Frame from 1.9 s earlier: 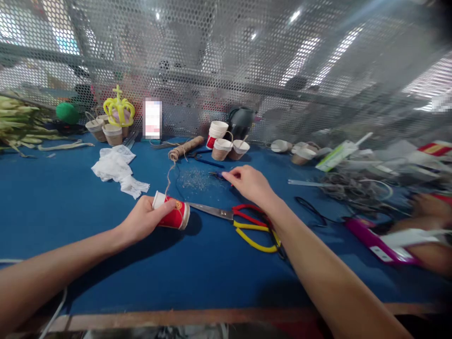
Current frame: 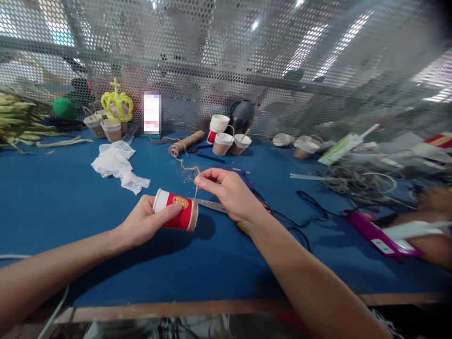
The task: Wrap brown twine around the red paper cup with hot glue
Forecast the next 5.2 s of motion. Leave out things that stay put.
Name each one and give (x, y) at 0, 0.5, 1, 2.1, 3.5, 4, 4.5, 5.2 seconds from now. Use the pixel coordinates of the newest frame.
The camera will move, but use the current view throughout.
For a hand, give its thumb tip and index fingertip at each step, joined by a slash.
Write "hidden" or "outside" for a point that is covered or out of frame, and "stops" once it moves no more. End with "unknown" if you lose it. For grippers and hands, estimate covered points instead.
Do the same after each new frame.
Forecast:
red paper cup: (176, 211) (177, 211) (176, 210) (172, 206) (169, 201) (171, 201) (170, 202) (164, 195)
blue hot glue gun: (240, 176) (240, 176) (240, 176) (240, 176) (233, 169) stops
brown twine strand: (196, 179) (194, 181) (190, 181) (190, 180) (175, 174) stops
left hand: (235, 208)/(228, 222) (233, 211)/(229, 226) (230, 216)/(219, 234) (228, 217)/(221, 233) (225, 187)/(223, 198) (225, 188)/(224, 198) (224, 187)/(224, 199) (219, 181)/(215, 192)
right hand: (243, 183)/(245, 185) (240, 187)/(242, 190) (237, 194)/(239, 195) (243, 180)/(245, 194) (293, 180)/(296, 182) (257, 182)/(257, 176) unknown

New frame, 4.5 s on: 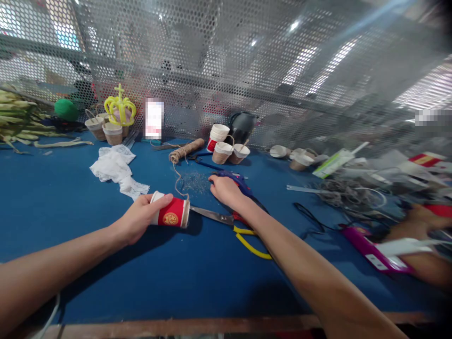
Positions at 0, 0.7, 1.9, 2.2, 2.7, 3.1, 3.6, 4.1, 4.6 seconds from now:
red paper cup: (171, 211) (165, 204) (178, 224) (181, 240) (176, 245) (172, 250) (175, 251) (168, 217) (167, 214)
blue hot glue gun: (237, 180) (237, 180) (237, 180) (237, 180) (237, 180) (237, 180) (237, 180) (231, 179) (225, 188)
brown twine strand: (177, 183) (177, 179) (182, 197) (177, 201) (160, 202) (141, 201) (161, 190) (164, 187) (172, 189)
left hand: (227, 197)/(225, 208) (222, 191)/(217, 202) (233, 222)/(234, 228) (239, 228)/(226, 245) (238, 229)/(226, 247) (239, 235)/(231, 251) (239, 238)/(233, 258) (226, 206)/(223, 224) (223, 199)/(218, 215)

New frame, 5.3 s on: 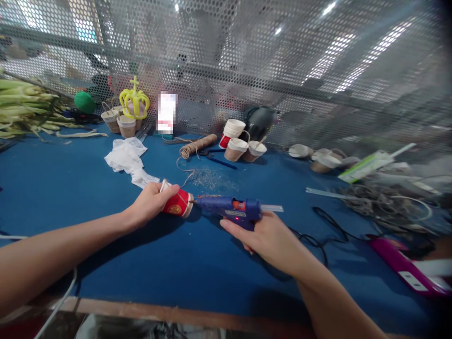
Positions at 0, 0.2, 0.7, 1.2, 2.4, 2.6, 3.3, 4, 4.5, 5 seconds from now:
right hand: (269, 223)/(287, 238) (269, 224)/(283, 237) (272, 221)/(275, 231) (274, 226)/(276, 234) (274, 218)/(280, 231) (273, 214)/(279, 228) (273, 214)/(278, 229) (274, 226)/(282, 239) (275, 225)/(279, 236) (274, 217)/(278, 232)

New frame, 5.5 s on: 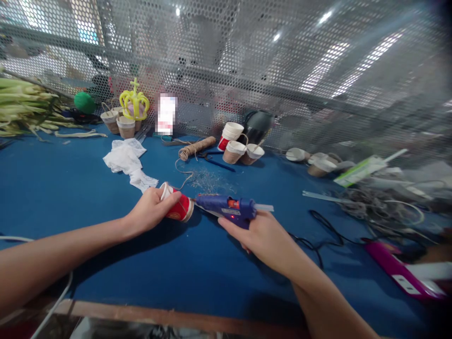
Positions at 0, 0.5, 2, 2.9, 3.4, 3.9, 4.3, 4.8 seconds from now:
red paper cup: (177, 204) (177, 203) (172, 195) (175, 197) (177, 207) (182, 209) (186, 211) (187, 209)
blue hot glue gun: (228, 207) (230, 217) (243, 175) stops
brown twine strand: (186, 179) (186, 178) (182, 174) (184, 174) (180, 178) (202, 186) (204, 188) (199, 188)
left hand: (231, 197)/(221, 213) (229, 194)/(220, 211) (227, 190)/(222, 207) (229, 193)/(226, 211) (239, 225)/(229, 231) (243, 209)/(239, 217) (246, 215)/(241, 222) (245, 219)/(239, 228)
right hand: (270, 218)/(278, 235) (271, 228)/(279, 242) (285, 184)/(290, 195) (272, 181)/(277, 185) (231, 209)/(233, 212) (258, 193)/(256, 187) (258, 195)/(256, 191) (257, 200)/(255, 197)

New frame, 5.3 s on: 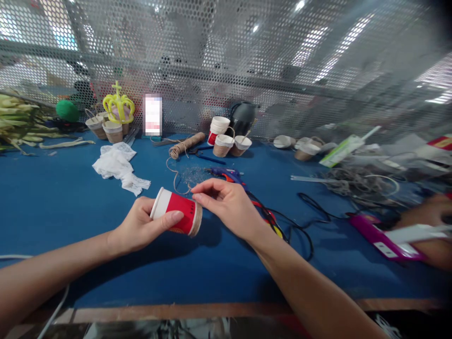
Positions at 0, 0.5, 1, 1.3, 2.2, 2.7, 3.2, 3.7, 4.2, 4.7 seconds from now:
red paper cup: (177, 212) (173, 208) (169, 203) (169, 202) (173, 212) (173, 214) (166, 208) stops
blue hot glue gun: (230, 176) (230, 176) (230, 176) (230, 176) (230, 176) (230, 176) (225, 175) (226, 195) (221, 211) (221, 217)
brown twine strand: (186, 191) (177, 185) (173, 176) (172, 176) (165, 186) (158, 181) (160, 180) stops
left hand: (231, 216)/(223, 232) (228, 205)/(224, 216) (224, 193)/(224, 203) (226, 202)/(225, 209) (232, 217)/(233, 223) (228, 206)/(227, 220) (224, 199)/(211, 213) (222, 198)/(206, 211) (224, 197)/(210, 211) (224, 197)/(212, 211)
right hand: (243, 197)/(241, 196) (251, 186)/(248, 184) (232, 210)/(242, 214) (237, 202)/(243, 208) (239, 195)/(227, 200) (247, 185)/(238, 183) (279, 185)/(280, 185) (264, 207)/(267, 214) (261, 221)/(278, 236) (261, 224)/(277, 238)

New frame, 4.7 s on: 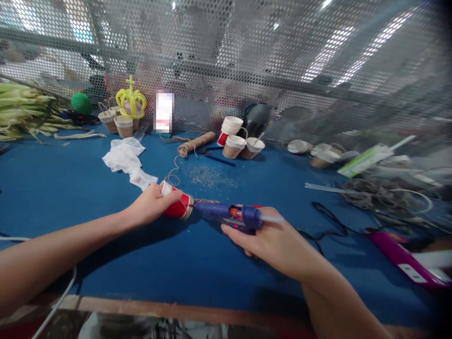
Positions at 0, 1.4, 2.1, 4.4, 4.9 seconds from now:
blue hot glue gun: (232, 216) (231, 208) (229, 206) (233, 219) (232, 221)

